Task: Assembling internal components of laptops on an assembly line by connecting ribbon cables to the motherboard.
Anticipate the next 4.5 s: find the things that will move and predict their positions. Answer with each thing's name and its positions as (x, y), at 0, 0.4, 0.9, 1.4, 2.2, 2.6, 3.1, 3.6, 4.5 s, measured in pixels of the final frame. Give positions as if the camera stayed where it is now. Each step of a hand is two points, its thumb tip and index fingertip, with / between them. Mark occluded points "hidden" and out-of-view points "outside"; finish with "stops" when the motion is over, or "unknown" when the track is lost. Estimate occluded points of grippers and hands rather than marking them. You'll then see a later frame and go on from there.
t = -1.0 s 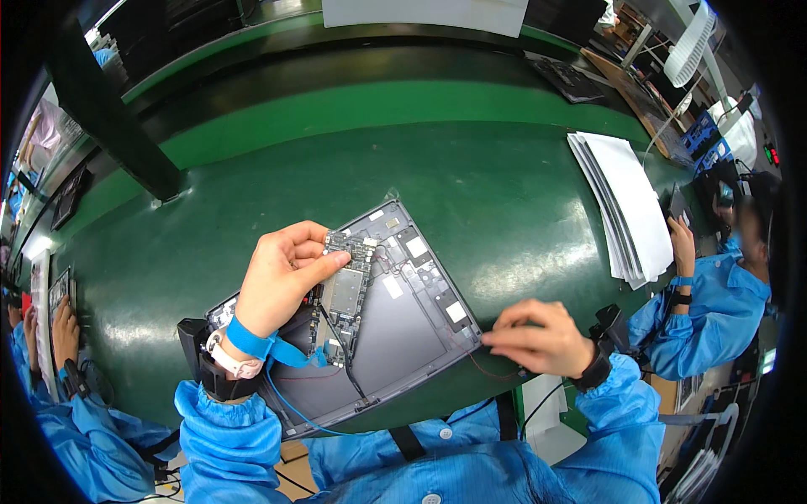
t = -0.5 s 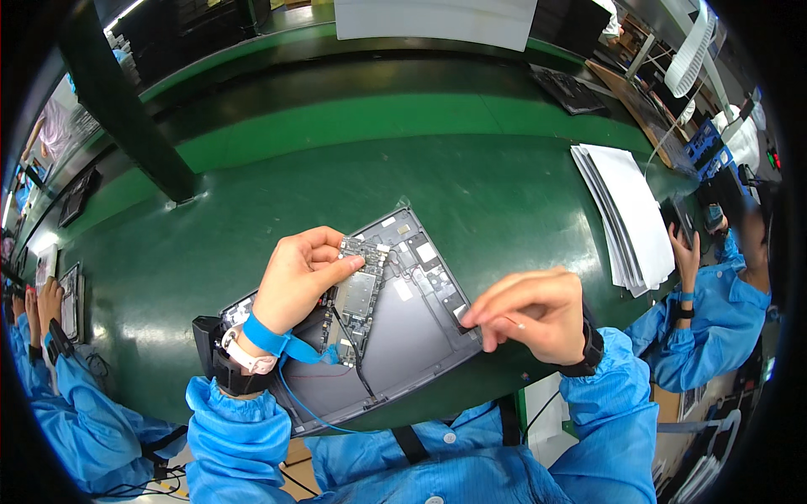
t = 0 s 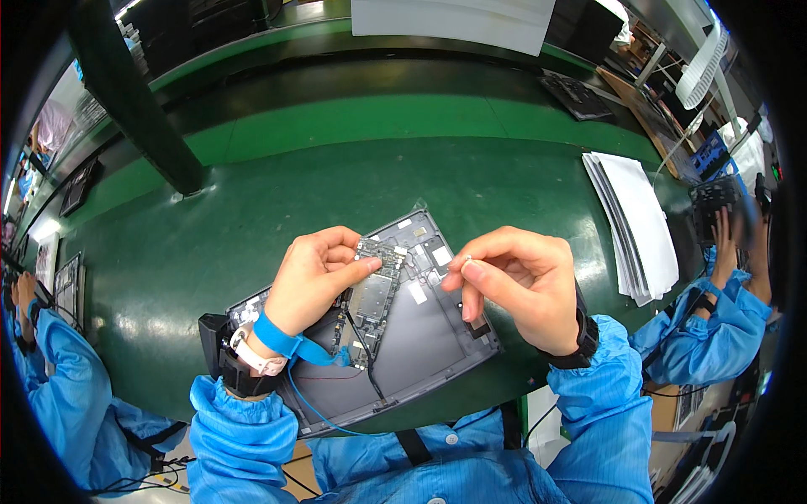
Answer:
thin red and black wire with white connector: (464, 277) (404, 269) (392, 271) (415, 262) stops
left hand: (371, 264)/(365, 255) (374, 273)/(376, 256) (380, 273)/(379, 265) (373, 280)/(379, 264) stops
right hand: (465, 271)/(450, 263) (411, 272)/(408, 264) (402, 271)/(399, 262) (418, 265)/(420, 259) (417, 268)/(417, 264) stops

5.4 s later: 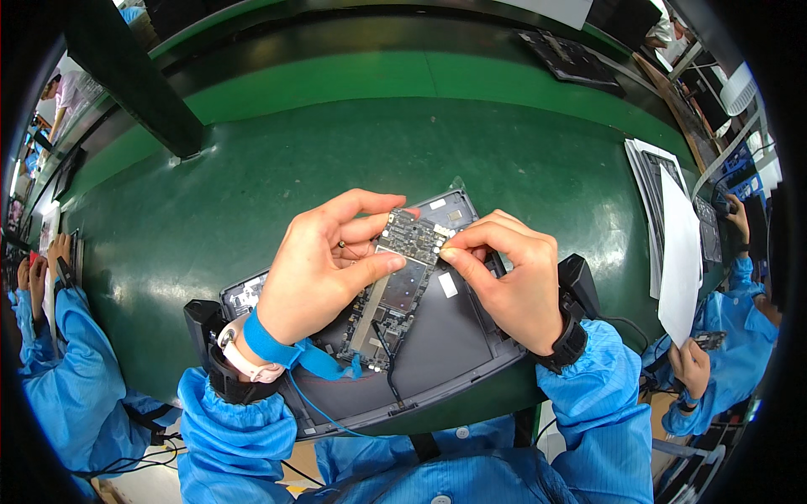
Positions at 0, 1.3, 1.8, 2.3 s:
laptop motherboard: (393, 289) (365, 273) (365, 272) (347, 281)
thin red and black wire with white connector: (444, 251) (432, 272) (432, 275) hidden
left hand: (398, 260)/(404, 202) (363, 273)/(378, 239) (369, 287)/(376, 238) (280, 235)/(287, 199)
right hand: (449, 252)/(455, 246) (444, 276)/(443, 268) (445, 275)/(442, 271) (423, 267)/(417, 260)

